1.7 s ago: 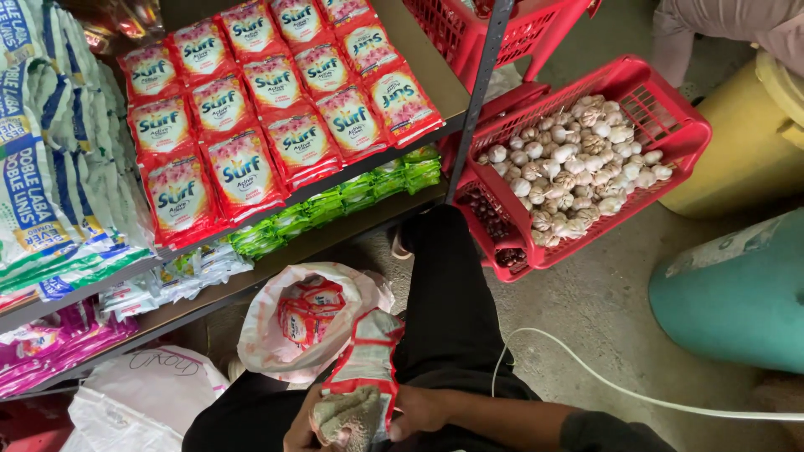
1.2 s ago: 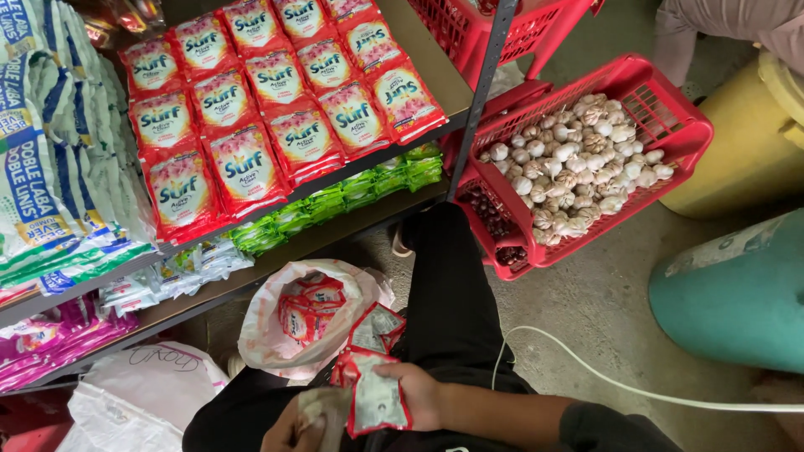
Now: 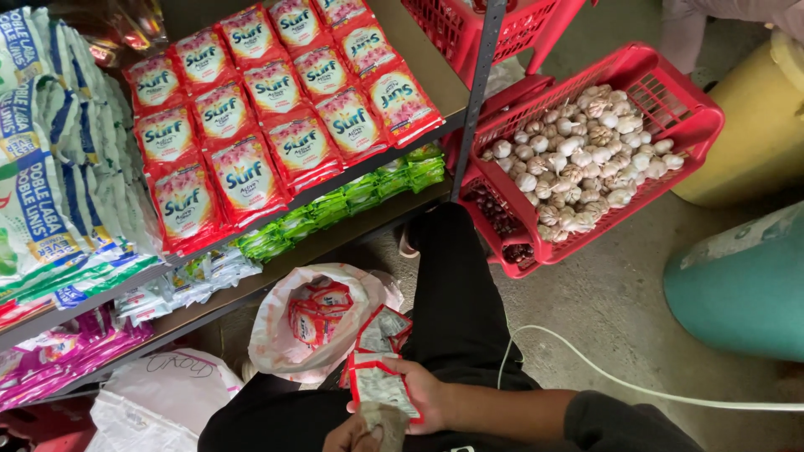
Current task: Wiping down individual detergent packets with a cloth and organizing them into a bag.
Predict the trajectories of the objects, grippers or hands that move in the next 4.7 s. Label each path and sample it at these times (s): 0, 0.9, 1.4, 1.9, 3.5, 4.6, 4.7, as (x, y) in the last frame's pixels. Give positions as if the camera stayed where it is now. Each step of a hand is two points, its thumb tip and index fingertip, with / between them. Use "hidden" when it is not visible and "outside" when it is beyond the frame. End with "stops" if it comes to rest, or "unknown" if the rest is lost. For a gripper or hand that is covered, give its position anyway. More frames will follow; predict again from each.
beige cleaning cloth: (383, 426) (376, 371) (345, 348) (331, 357) (358, 371) stops
strip of red Surf sachets: (382, 367) (372, 346) (380, 345) (362, 320) hidden (324, 314) (310, 352)
left hand: (377, 433)/(381, 409) (379, 381)/(368, 369) (359, 359)/(347, 357) (330, 361)/(317, 345) (307, 326)/(289, 311) (278, 321)/(290, 326) (276, 323)/(284, 322)
right hand: (384, 362)/(359, 381) (394, 335)/(372, 363) (393, 332)/(360, 350) (380, 291)/(350, 300) unknown

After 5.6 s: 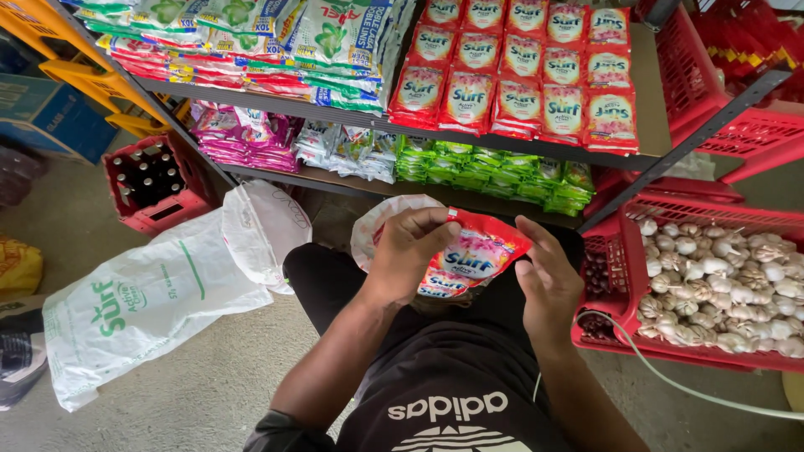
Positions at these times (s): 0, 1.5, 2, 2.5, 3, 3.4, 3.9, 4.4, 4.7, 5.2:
strip of red Surf sachets: (470, 257) (477, 283) (468, 236) (474, 179) (424, 161) (421, 147) (457, 181) (497, 186) (517, 197) (499, 184)
left hand: (459, 228)/(462, 223) (484, 248)/(476, 250) (490, 162)/(494, 161) outside (233, 48)/(235, 36) (263, 160)/(267, 157) (323, 191)/(330, 189) (369, 149)/(371, 146) (394, 197)/(402, 197) (348, 214)/(389, 188)
right hand: (518, 261)/(516, 250) (505, 260)/(504, 256) (479, 267)/(488, 221) (444, 271)/(440, 241) (529, 212)/(524, 184) (586, 125)/(591, 109) (611, 156)/(605, 139) (638, 213)/(637, 204) (690, 194)/(693, 178) (667, 163)/(662, 142)

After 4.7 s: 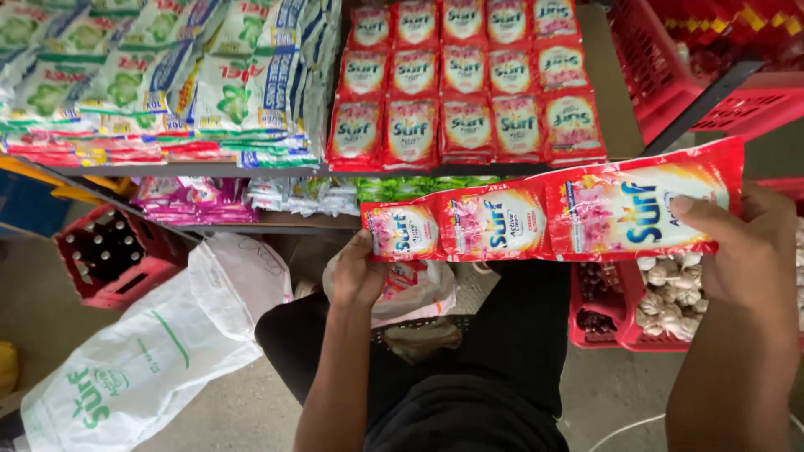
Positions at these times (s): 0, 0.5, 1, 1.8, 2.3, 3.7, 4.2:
strip of red Surf sachets: (495, 222) (468, 225) (443, 252) (495, 159) (516, 96) (523, 95) (525, 96)
left hand: (366, 234)/(374, 232) (313, 278)/(353, 236) (368, 268)/(373, 254) (414, 86)/(410, 83) (496, 9)/(468, 15) (544, 78)/(535, 52) (528, 59)/(512, 29)
right hand: (689, 207)/(690, 186) (656, 186)/(647, 157) (569, 222)/(559, 193) (611, 243)/(600, 230) (559, 202)/(557, 190) (484, 199)/(502, 157) (504, 213)/(514, 185)

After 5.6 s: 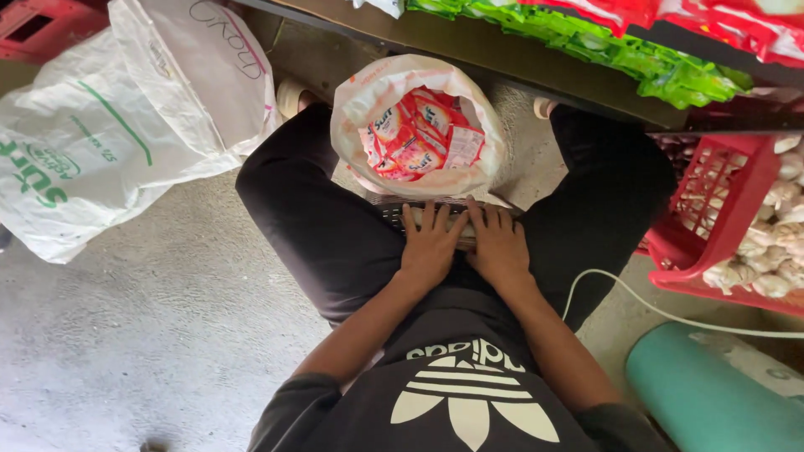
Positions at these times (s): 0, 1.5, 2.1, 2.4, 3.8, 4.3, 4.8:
beige cleaning cloth: (442, 223) (316, 169) (325, 166) (322, 163) (427, 191) (682, 445) (505, 324)
strip of red Surf sachets: hidden (414, 152) (412, 149) (401, 142) outside hidden hidden
left hand: (450, 240)/(465, 213) (332, 178)/(302, 165) (338, 176)/(306, 161) (336, 174)/(301, 157) (427, 210)/(429, 185) unknown
right hand: (470, 256)/(470, 198) (400, 163)/(414, 152) (410, 150)/(418, 148) (410, 132)/(414, 128) unknown

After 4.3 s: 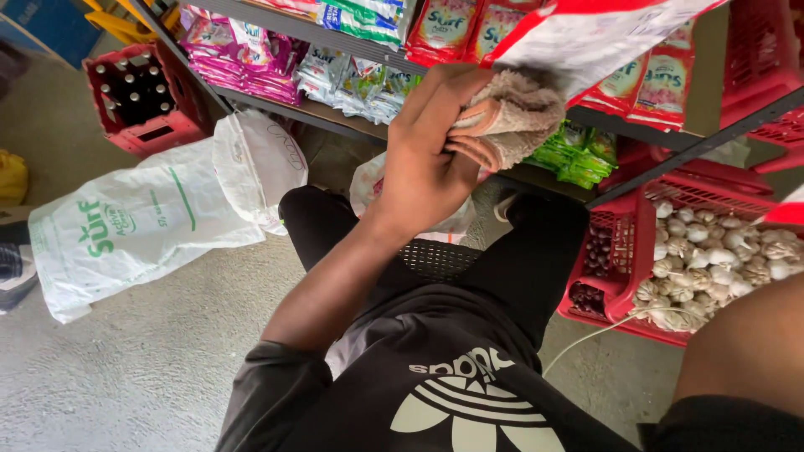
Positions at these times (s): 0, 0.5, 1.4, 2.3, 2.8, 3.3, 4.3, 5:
beige cleaning cloth: (509, 119) (471, 220) (405, 271) (423, 296) (408, 243) (441, 214) (471, 261) (426, 249)
strip of red Surf sachets: hidden hidden (466, 264) (462, 267) (452, 258) (436, 265) (446, 248) (485, 259)
left hand: (478, 146)/(496, 82) (472, 229)/(474, 197) (400, 251)/(407, 245) (433, 270)/(443, 274) (406, 214)/(408, 223) (442, 224)/(438, 213) (468, 270)/(465, 251) (434, 261)/(425, 249)

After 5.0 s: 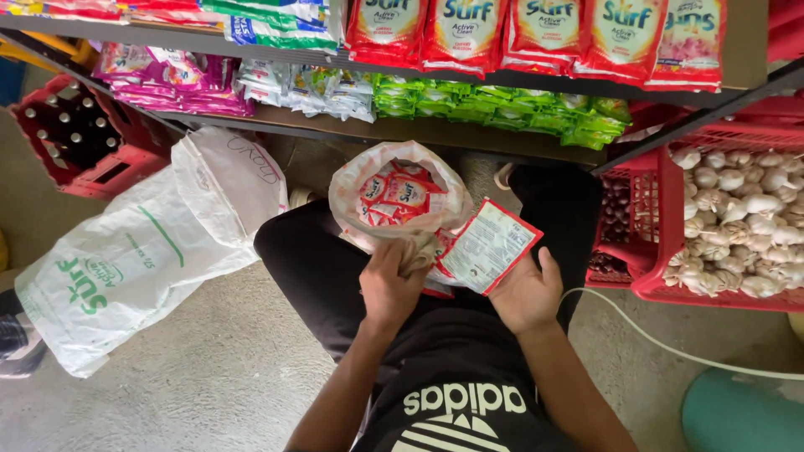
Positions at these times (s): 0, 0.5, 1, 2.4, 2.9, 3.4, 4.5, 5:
beige cleaning cloth: (417, 252) (406, 252) (425, 253) (425, 249) (440, 302) (413, 288) (446, 273) (429, 293)
strip of red Surf sachets: (485, 249) (479, 255) (483, 266) (462, 273) (468, 268) (448, 251) (426, 235) (433, 250)
left hand: (428, 265)/(416, 254) (416, 257)/(406, 249) (429, 263)/(426, 240) (431, 256)/(425, 237) (445, 302)/(454, 290) (427, 274)/(422, 253) (441, 287)/(439, 261) (434, 288)/(432, 265)
right hand: (544, 251)/(511, 225) (522, 261)/(501, 232) (511, 260)/(501, 243) (477, 277)/(469, 259) (493, 267)/(478, 255) (505, 258)/(464, 233) (493, 238)/(437, 230) (476, 281)/(444, 249)

